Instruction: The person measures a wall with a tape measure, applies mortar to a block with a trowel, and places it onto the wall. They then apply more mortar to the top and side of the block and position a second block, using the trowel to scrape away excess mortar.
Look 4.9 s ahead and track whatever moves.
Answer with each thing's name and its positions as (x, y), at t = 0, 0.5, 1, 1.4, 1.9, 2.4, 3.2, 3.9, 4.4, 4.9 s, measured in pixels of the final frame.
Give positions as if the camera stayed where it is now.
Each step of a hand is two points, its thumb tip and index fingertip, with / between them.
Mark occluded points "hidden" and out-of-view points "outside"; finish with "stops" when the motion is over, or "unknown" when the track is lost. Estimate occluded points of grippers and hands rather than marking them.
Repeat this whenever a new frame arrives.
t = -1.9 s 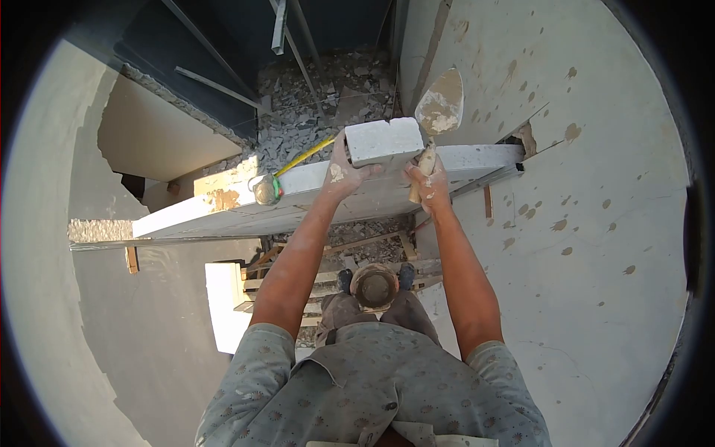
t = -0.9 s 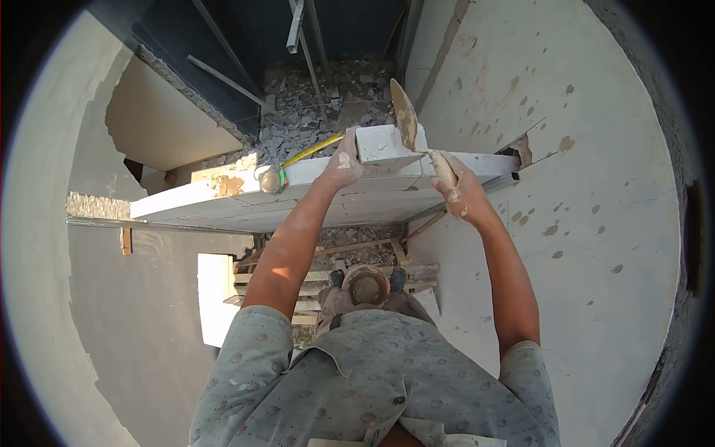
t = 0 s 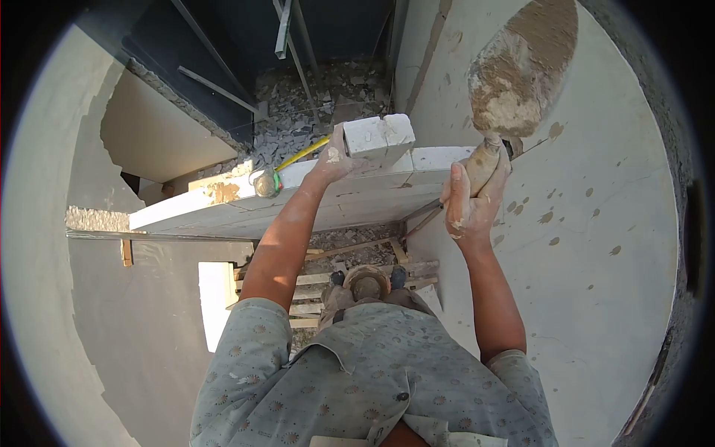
white aerated concrete block: (379, 140) (379, 139) (389, 163) (382, 160) stops
wooden-handled masonry trowel: (508, 103) (394, 153) (405, 134) (401, 142) (392, 142) (458, 107) (391, 178) (393, 178) (399, 137) (393, 140)
left hand: (366, 164)/(351, 128) (368, 164)/(351, 129) (384, 143)/(374, 134) (371, 139)/(359, 137) stops
right hand: (447, 176)/(465, 153) (413, 202)/(423, 179) (414, 184)/(428, 166) (405, 185)/(418, 172) (404, 180)/(416, 161) (415, 169)/(435, 149) (399, 225)/(413, 207) (410, 227)/(422, 208) (411, 185)/(422, 168) (408, 178)/(419, 163)

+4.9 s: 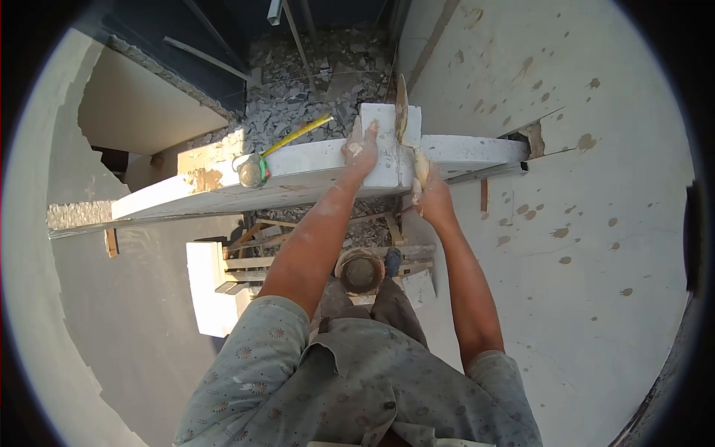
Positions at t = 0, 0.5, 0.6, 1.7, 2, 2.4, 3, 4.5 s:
white aerated concrete block: (389, 145) (390, 145) (389, 145) (390, 144) (390, 144) (391, 144) (390, 144) (402, 151)
wooden-handled masonry trowel: (402, 127) (487, 51) (561, 60) (403, 163) (431, 112) (403, 141) (643, 158) (448, 185)
left hand: (373, 124)/(356, 117) (374, 124)/(357, 119) (373, 124)/(357, 119) (373, 122)/(357, 114) (373, 125)/(357, 119) (369, 114)/(355, 106) (373, 127)/(359, 119) (405, 131)/(383, 117)
right hand: (416, 174)/(431, 156) (477, 122)/(485, 106) (527, 114)/(533, 94) (416, 217)/(427, 206) (442, 180)/(449, 179) (414, 185)/(423, 175) (503, 130)/(501, 128) (438, 247)/(442, 241)

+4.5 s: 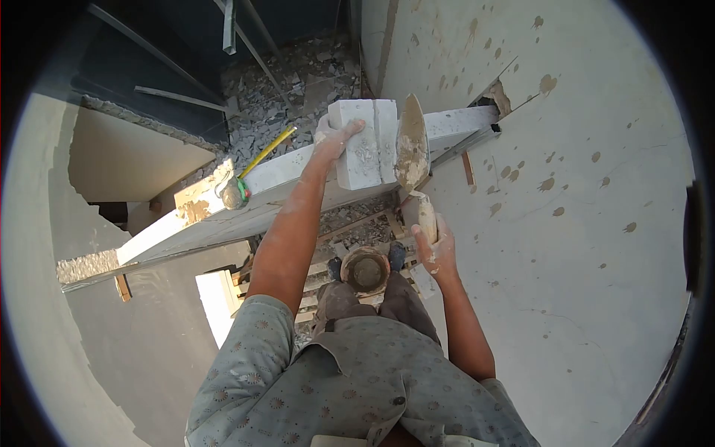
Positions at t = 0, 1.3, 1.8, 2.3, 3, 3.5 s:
white aerated concrete block: (365, 143) (399, 187) (407, 191) (419, 191) (407, 199) (409, 183)
wooden-handled masonry trowel: (412, 163) (466, 134) (437, 167) (452, 173) (516, 169) (656, 328)
left hand: (362, 123)/(341, 115) (398, 169)/(387, 142) (406, 171)/(396, 144) (423, 170)/(415, 141) (405, 181)/(394, 154) (403, 165)/(398, 140)
right hand: (416, 227)/(421, 220) (469, 215)/(479, 205) (434, 237)/(447, 220) (447, 245)/(454, 231) (473, 235)/(473, 226) (583, 246)/(593, 214)

